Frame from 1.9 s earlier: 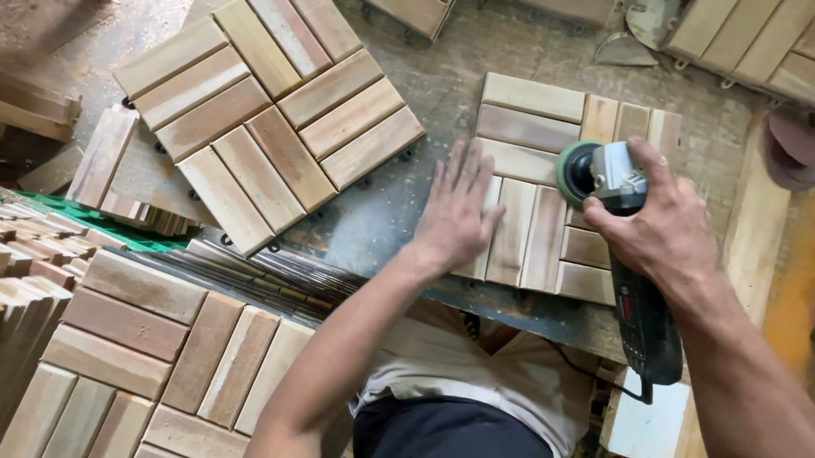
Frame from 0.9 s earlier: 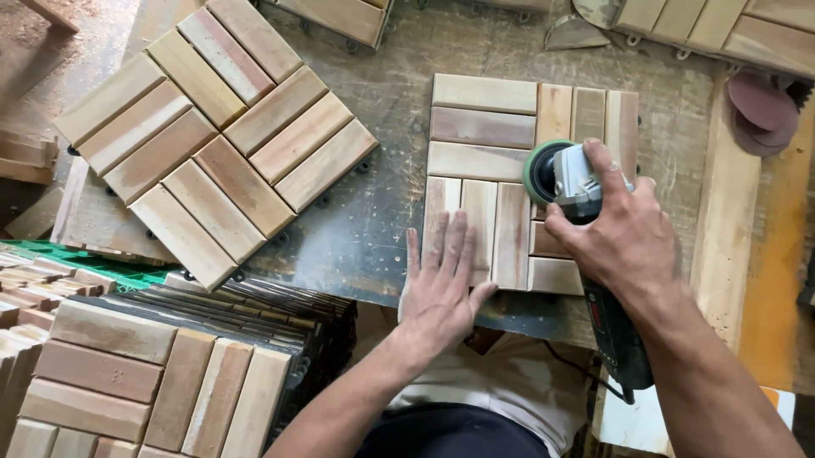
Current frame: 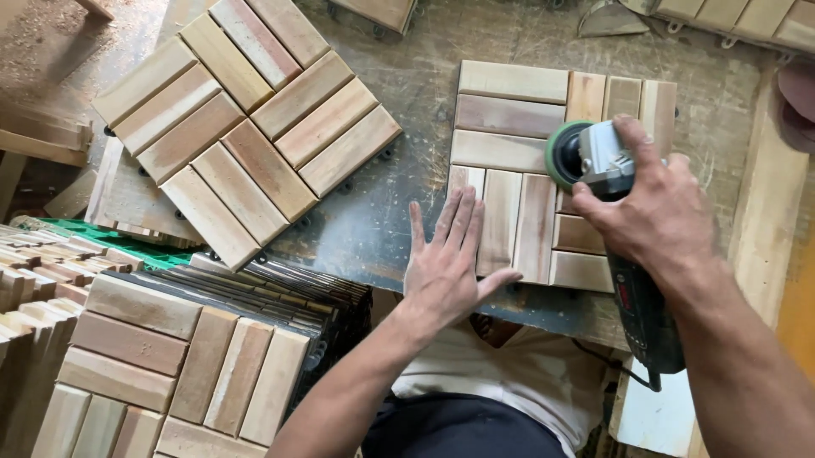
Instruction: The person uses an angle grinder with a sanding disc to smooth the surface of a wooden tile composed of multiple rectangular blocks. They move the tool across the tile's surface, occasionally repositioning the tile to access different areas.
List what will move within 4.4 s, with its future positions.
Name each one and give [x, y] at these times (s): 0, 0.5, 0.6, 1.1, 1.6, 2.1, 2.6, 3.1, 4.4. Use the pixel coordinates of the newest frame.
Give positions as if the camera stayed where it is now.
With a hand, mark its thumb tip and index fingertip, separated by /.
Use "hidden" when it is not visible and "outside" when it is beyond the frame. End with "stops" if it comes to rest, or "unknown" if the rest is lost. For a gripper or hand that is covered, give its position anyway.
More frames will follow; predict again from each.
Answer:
angle grinder with green sanding pad: [610, 176] [637, 230] [602, 238] [513, 241] [516, 211] [570, 168] [616, 153] [531, 128] [544, 71]
left hand: [523, 281]/[479, 200] [530, 343]/[480, 245] [526, 348]/[473, 250] [515, 356]/[456, 273] [512, 350]/[462, 301] [512, 295]/[462, 222] [521, 290]/[455, 211] [530, 259]/[515, 231] [533, 235]/[513, 217]
right hand: [576, 188]/[618, 120] [601, 246]/[646, 174] [567, 257]/[605, 183] [490, 268]/[503, 188] [488, 244]/[507, 155] [539, 186]/[577, 112] [579, 168]/[637, 109] [496, 150]/[558, 94] [514, 87]/[594, 49]

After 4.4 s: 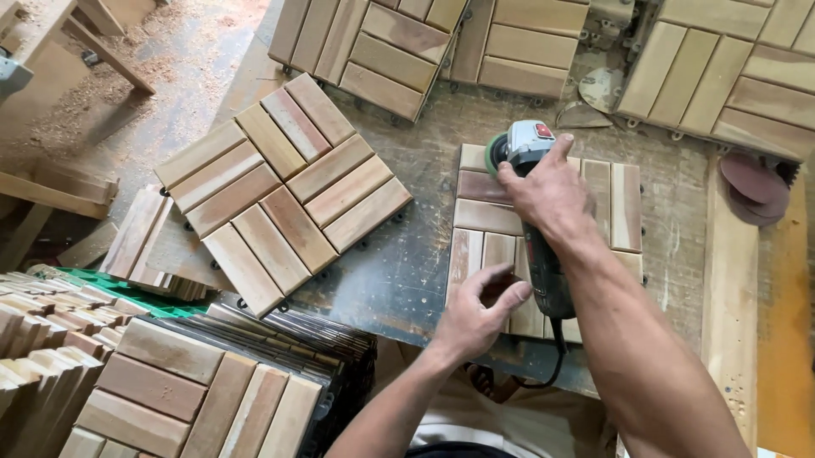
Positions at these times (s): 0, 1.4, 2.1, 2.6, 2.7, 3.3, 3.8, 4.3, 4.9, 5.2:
angle grinder with green sanding pad: [530, 155] [515, 152] [521, 156] [520, 157] [518, 153] [525, 154] [520, 150] [656, 160] [534, 158] [624, 163]
square wooden slat tile: [545, 242] [541, 239] [534, 236] [534, 239] [534, 236] [536, 235] [548, 231] stops
left hand: [526, 285]/[509, 270] [494, 271]/[458, 225] [488, 270]/[457, 224] [489, 271]/[457, 226] [488, 271]/[456, 226] [488, 269]/[455, 224] [493, 263]/[461, 220] [511, 270]/[461, 218] [493, 234]/[460, 198] [488, 186]/[463, 155]
right hand: [507, 167]/[568, 141] [491, 172]/[556, 141] [493, 179]/[557, 151] [498, 175]/[559, 148] [496, 171]/[557, 146] [500, 176]/[564, 147] [494, 170]/[557, 140] [629, 165]/[711, 158] [508, 170]/[574, 146] [588, 176]/[671, 161]

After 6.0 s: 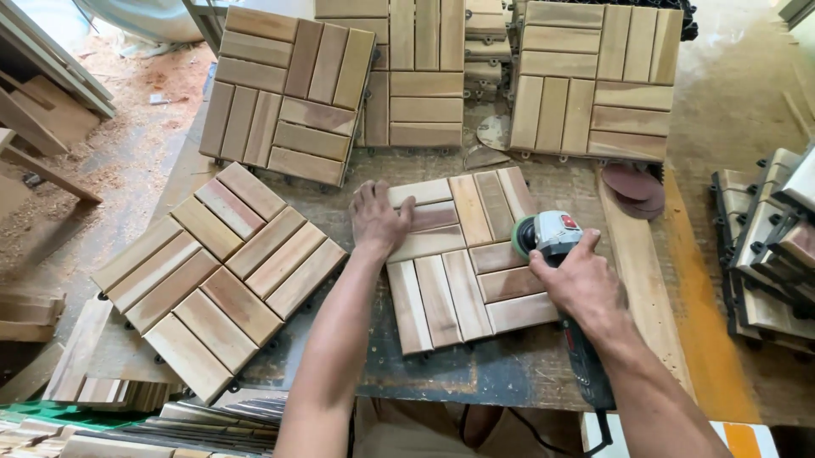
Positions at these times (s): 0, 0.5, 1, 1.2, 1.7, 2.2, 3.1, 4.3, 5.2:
angle grinder with green sanding pad: [559, 243] [489, 242] [530, 210] [525, 222] [449, 311] [527, 236] [484, 327] [504, 302] [589, 247]
square wooden slat tile: [469, 251] [486, 287] stops
left hand: [414, 200]/[388, 189] [396, 285]/[384, 272] [388, 292]/[385, 272] [390, 287]/[386, 272] [368, 278]/[381, 269] [377, 284]/[380, 273] [381, 284]/[381, 275] [387, 283]/[380, 274] [392, 284]/[385, 271]
right hand: [532, 254]/[592, 238] [466, 263]/[514, 233] [509, 229]/[560, 207] [501, 250]/[552, 220] [450, 347]/[459, 271] [502, 245]/[552, 219] [471, 361]/[496, 295] [484, 327]/[521, 285] [562, 258]/[619, 239]

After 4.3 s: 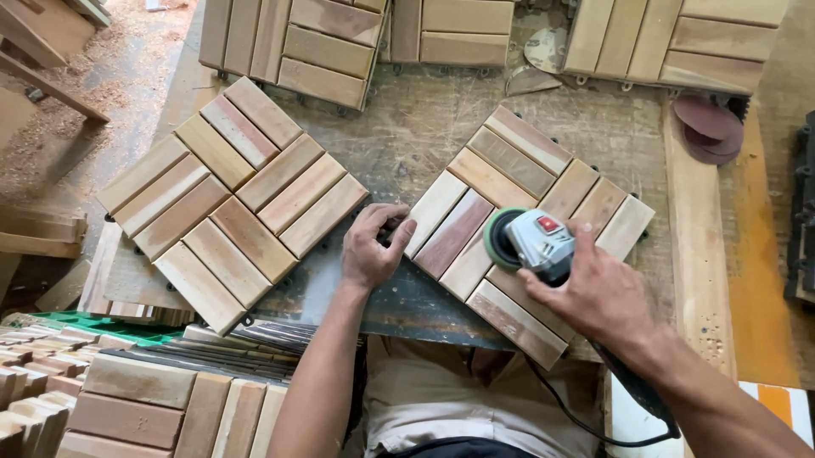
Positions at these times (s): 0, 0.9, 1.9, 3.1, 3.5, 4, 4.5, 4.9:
angle grinder with green sanding pad: [546, 251] [654, 194] [706, 206] [671, 190] [584, 233] [615, 292] [637, 217] [559, 229]
square wooden slat tile: [525, 226] [523, 226] [522, 225] [522, 226] [523, 226] [525, 228] [519, 242] [513, 247]
left hand: [414, 221]/[406, 211] [418, 224]/[411, 208] [466, 197]/[442, 164] [464, 195]/[443, 164] [454, 194]/[442, 171] [446, 213]/[424, 187] [461, 281]/[406, 245] [478, 351]/[428, 282]
right hand: [521, 277]/[567, 233] [620, 204]/[693, 186] [669, 210]/[755, 200] [638, 196]/[714, 189] [553, 254]/[612, 223] [591, 311]/[641, 278] [611, 226]/[675, 205] [537, 244]/[591, 215]

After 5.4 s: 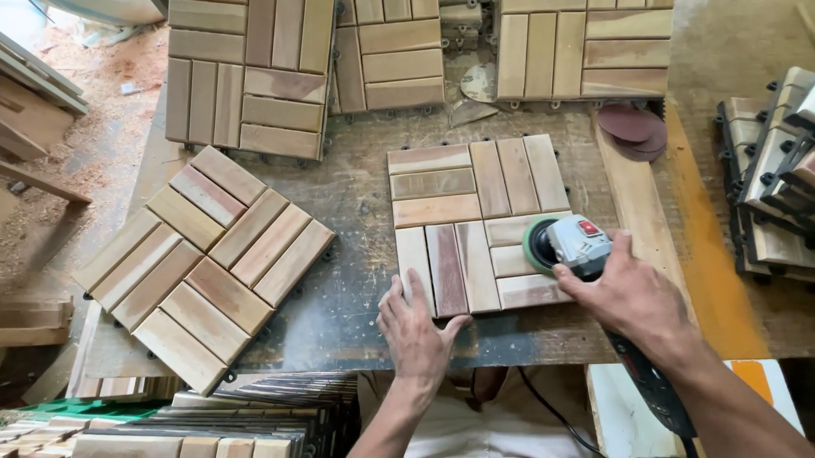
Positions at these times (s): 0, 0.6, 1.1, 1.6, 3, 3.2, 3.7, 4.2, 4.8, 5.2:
angle grinder with green sanding pad: [583, 252] [521, 276] [524, 316] [624, 272] [561, 281] [605, 248] [539, 201] [450, 249] [456, 307] [504, 287]
square wooden slat tile: [484, 220] [488, 216] [487, 218] [485, 215] [473, 214] [472, 214] [471, 216] [465, 218] [473, 218] [472, 216]
left hand: [472, 317]/[408, 270] [425, 301]/[413, 276] [420, 242]/[390, 210] [430, 254]/[391, 209] [391, 236]/[391, 207] [398, 240]/[391, 206] [398, 242]/[390, 207] [365, 225]/[371, 200] [372, 236]/[383, 206] [386, 232]/[391, 206]
right hand: [558, 266]/[611, 240] [500, 296]/[546, 256] [507, 344]/[549, 287] [592, 283]/[658, 265] [532, 301]/[586, 269] [575, 260]/[644, 242] [510, 214]/[573, 193] [431, 276]/[475, 233] [438, 338]/[478, 276] [481, 317]/[528, 268]

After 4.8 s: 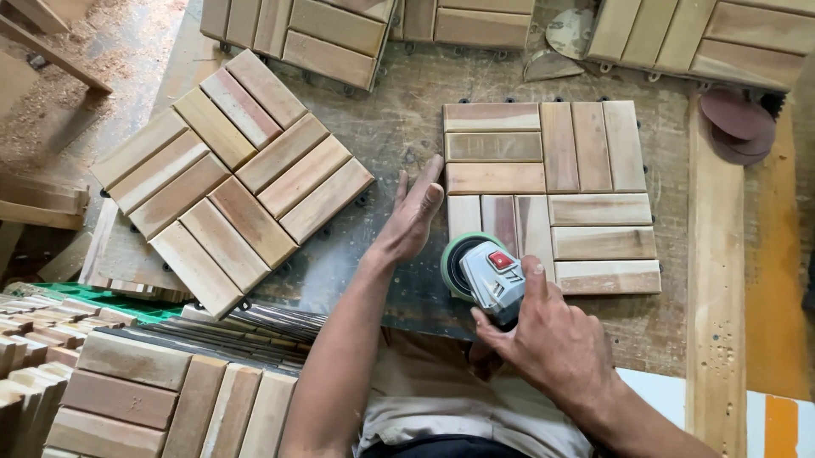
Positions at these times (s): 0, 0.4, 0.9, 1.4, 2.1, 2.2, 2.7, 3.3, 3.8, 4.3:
angle grinder with green sanding pad: [499, 286] [558, 276] [658, 226] [674, 179] [505, 175] [497, 182] [549, 195] [671, 184] [639, 197] [516, 205]
left hand: [431, 193]/[437, 159] [445, 192]/[447, 160] [454, 195]/[447, 159] [456, 197]/[447, 159] [431, 176]/[419, 145] [427, 173]/[421, 144] [469, 202]/[442, 158] [486, 239]/[449, 159] [459, 203]/[449, 161] [438, 177]/[441, 155]
right hand: [474, 315]/[530, 258] [527, 303]/[589, 261] [619, 232]/[698, 227] [636, 185]/[745, 168] [473, 199]/[541, 163] [470, 207]/[531, 171] [522, 215]/[586, 183] [635, 189]/[740, 173] [604, 204]/[681, 199] [491, 226]/[553, 191]

